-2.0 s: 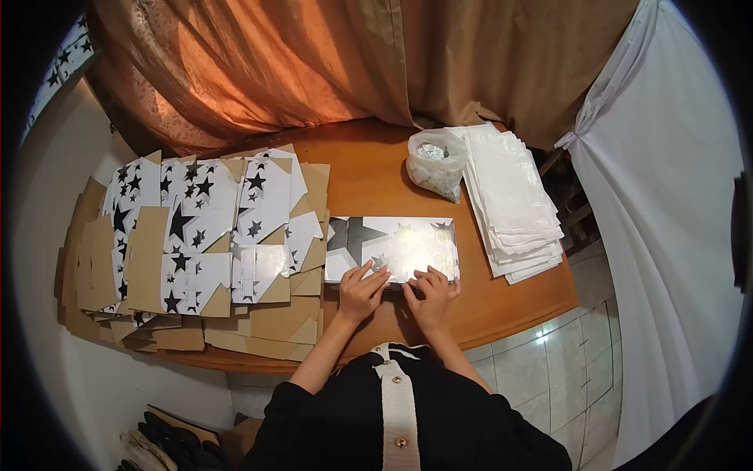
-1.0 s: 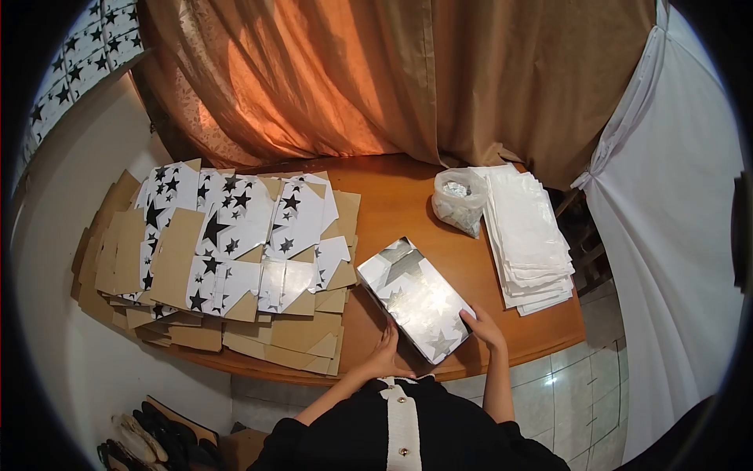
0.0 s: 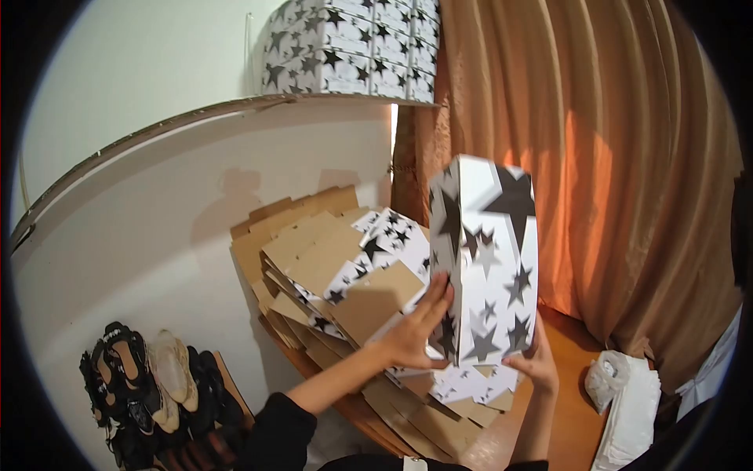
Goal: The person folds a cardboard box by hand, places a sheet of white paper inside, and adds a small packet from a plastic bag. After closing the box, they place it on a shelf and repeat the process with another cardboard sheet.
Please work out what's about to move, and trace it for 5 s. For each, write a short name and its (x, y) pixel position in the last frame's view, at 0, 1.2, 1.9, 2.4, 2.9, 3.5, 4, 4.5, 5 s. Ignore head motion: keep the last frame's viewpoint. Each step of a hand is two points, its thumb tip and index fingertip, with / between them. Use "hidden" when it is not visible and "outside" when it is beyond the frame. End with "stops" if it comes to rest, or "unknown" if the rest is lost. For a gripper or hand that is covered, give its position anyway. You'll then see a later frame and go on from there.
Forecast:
star-patterned cardboard shoe box: (485, 261) outside outside outside outside outside hidden hidden hidden
star-patterned cardboard shoe box: (394, 304) (394, 304) (394, 304) (394, 304) (394, 304) (394, 304) (410, 315) (423, 328) (501, 379)
left hand: (447, 360)/(451, 287) outside outside (341, 10)/outside (346, 11)/outside (425, 141)/(415, 88) (395, 351)/(389, 318) (399, 347)/(396, 324) (505, 365)/(513, 351)
right hand: (507, 359)/(525, 303) outside outside outside outside (403, 116)/(418, 116) (411, 352)/(438, 339) (441, 376)/(462, 366) (520, 434)/(528, 413)

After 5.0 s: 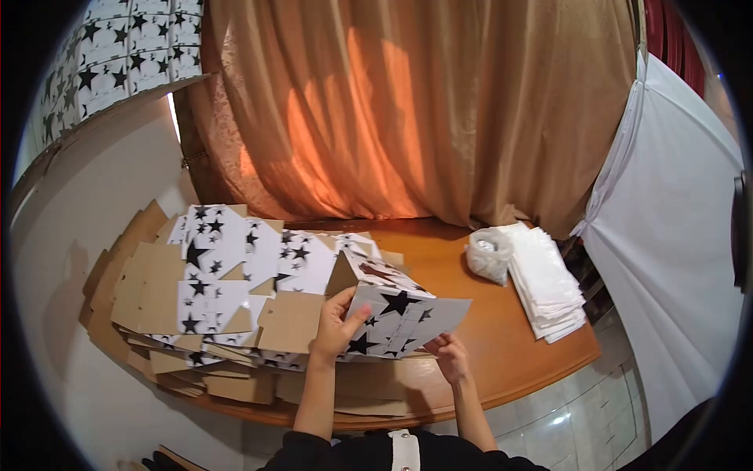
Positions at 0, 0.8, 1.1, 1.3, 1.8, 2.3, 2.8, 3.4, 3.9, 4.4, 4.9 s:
star-patterned cardboard shoe box: (382, 313) (472, 346) (473, 335) (481, 333) (481, 326) (468, 320) (468, 319) (473, 317) (471, 325) (466, 327) (475, 328)
left hand: (371, 306)/(371, 288) (407, 329)/(412, 334) (413, 333)/(417, 336) (428, 332)/(418, 325) (434, 326)/(425, 320) (432, 319)/(421, 304) (448, 321)/(437, 311) (442, 310)/(433, 287) (440, 309)/(432, 308) (448, 318)/(426, 299) (431, 307)/(418, 305)
right hand: (441, 349)/(433, 327) (518, 391)/(496, 348) (513, 361)/(494, 352) (509, 353)/(500, 347) (506, 348)/(500, 339) (484, 315)/(483, 292) (485, 319)/(484, 296) (500, 303)/(518, 282) (505, 297)/(505, 295) (490, 312)/(499, 291) (509, 312)/(512, 298)

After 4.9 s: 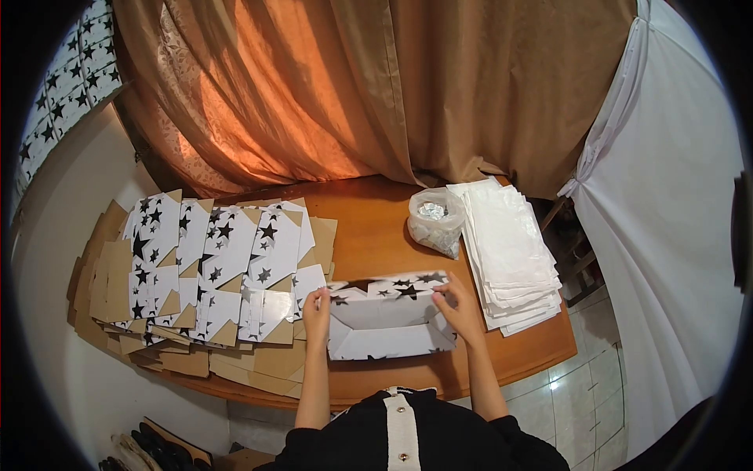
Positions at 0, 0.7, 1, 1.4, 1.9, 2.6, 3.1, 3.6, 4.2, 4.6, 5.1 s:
star-patterned cardboard shoe box: (389, 318) (382, 303) (380, 299) (383, 297) (401, 300) (392, 301) (402, 295) stops
white paper sheet: hidden hidden (506, 240) (504, 239) (502, 246) (416, 309) (413, 315) (403, 325) stops
left hand: (331, 292)/(322, 287) (345, 369)/(320, 349) (347, 365)/(332, 356) (335, 353)/(333, 351) (352, 359)/(345, 333) (355, 353)/(344, 331) (396, 334)/(405, 312) (392, 334)/(392, 321) (373, 350)/(388, 330) (388, 337)/(390, 323) (369, 335)/(387, 329)
right hand: (427, 306)/(435, 287) (444, 345)/(468, 320) (478, 316)/(475, 307) (487, 279)/(490, 271) (507, 267)/(504, 275) (377, 371)/(378, 368) (421, 332)/(417, 322) (417, 339)/(405, 328) (422, 339)/(424, 325) (417, 340)/(401, 325) (433, 322)/(435, 318)

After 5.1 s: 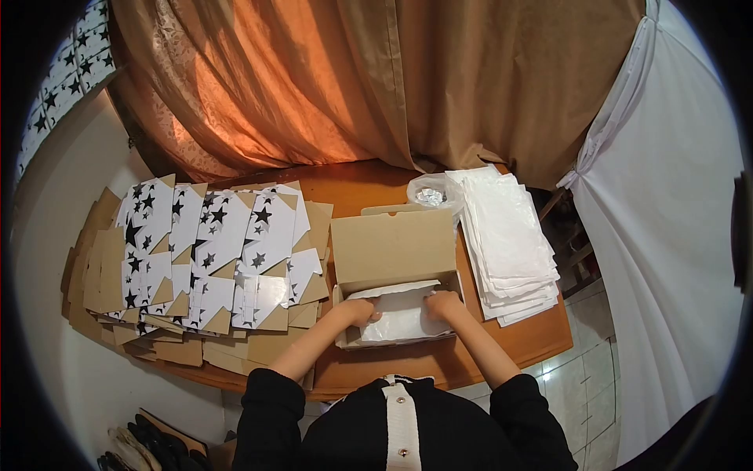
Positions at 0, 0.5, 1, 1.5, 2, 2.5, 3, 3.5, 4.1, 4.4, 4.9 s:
left hand: (365, 322)/(382, 317) (372, 326)/(384, 316) (365, 329)/(378, 330) (359, 340)/(386, 305) (360, 340)/(381, 302) (377, 335)/(365, 318) (381, 342)/(374, 344) (379, 310)/(384, 301) (391, 318)/(397, 315) (392, 310)/(380, 312) (365, 349)/(356, 337)
right hand: (429, 311)/(432, 306) (418, 326)/(403, 305) (432, 325)/(428, 303) (420, 333)/(412, 303) (420, 336)/(419, 304) (420, 335)/(431, 326) (418, 339)/(414, 340) (421, 326)/(418, 325) (418, 324)/(418, 319) (416, 324)/(419, 314) (434, 345)/(427, 343)

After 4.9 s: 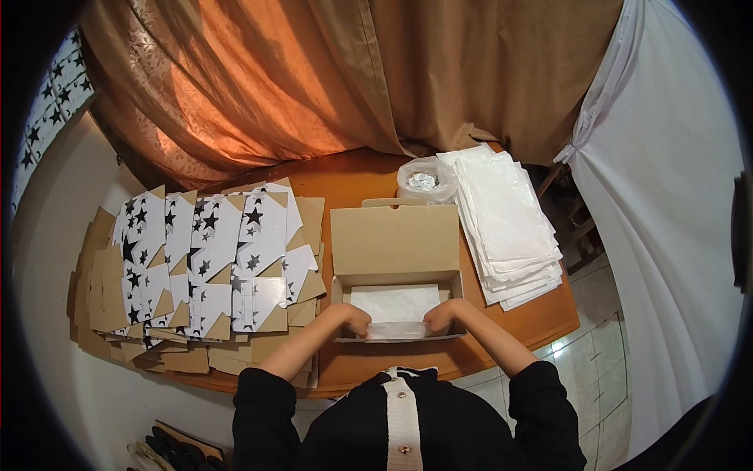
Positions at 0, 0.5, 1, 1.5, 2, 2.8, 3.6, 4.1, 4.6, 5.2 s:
star-patterned cardboard shoe box: (397, 277) (397, 277) (397, 277) (397, 277) (397, 277) (397, 277) (397, 276) (396, 276) (400, 298) (400, 303)
small packet: hidden hidden hidden hidden hidden (442, 160) (411, 326) (411, 326) hidden hidden
left hand: (366, 343)/(357, 331) (379, 327)/(369, 313) (369, 312)/(378, 299) (373, 344)/(396, 315) (373, 344)/(396, 315) (368, 336)/(398, 314) (361, 287)/(357, 266) (364, 283)/(335, 265) (330, 273)/(341, 278) (389, 342)/(384, 304)
right hand: (436, 334)/(429, 333) (424, 322)/(426, 307) (427, 317)/(431, 298) (429, 306)/(431, 297) (418, 197)/(416, 196) (446, 161)/(447, 159) (457, 305)/(467, 284) (437, 295)/(456, 267) (471, 271)/(466, 262) (424, 338)/(426, 310)

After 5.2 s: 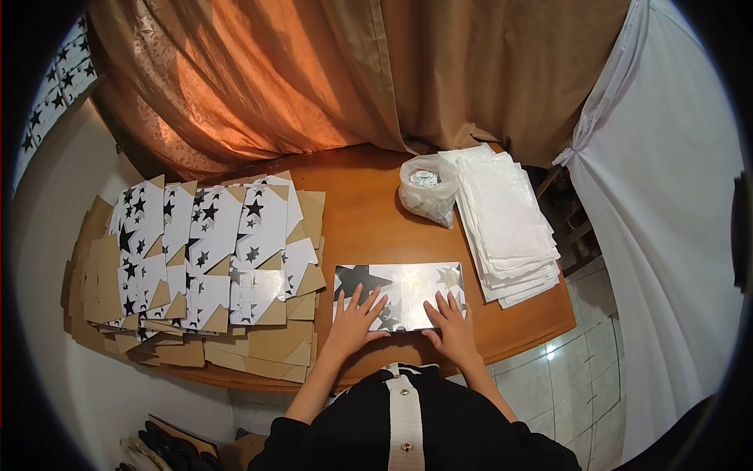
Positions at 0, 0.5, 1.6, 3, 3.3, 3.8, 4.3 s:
star-patterned cardboard shoe box: (400, 298) (400, 295) (401, 281) (68, 241) hidden hidden hidden
left hand: (389, 336)/(386, 298) (389, 330)/(385, 295) (387, 315)/(393, 291) (111, 365)/(73, 365) unknown
right hand: (425, 333)/(427, 304) (430, 326)/(429, 309) (409, 334)/(409, 311) (114, 332)/(81, 242) unknown

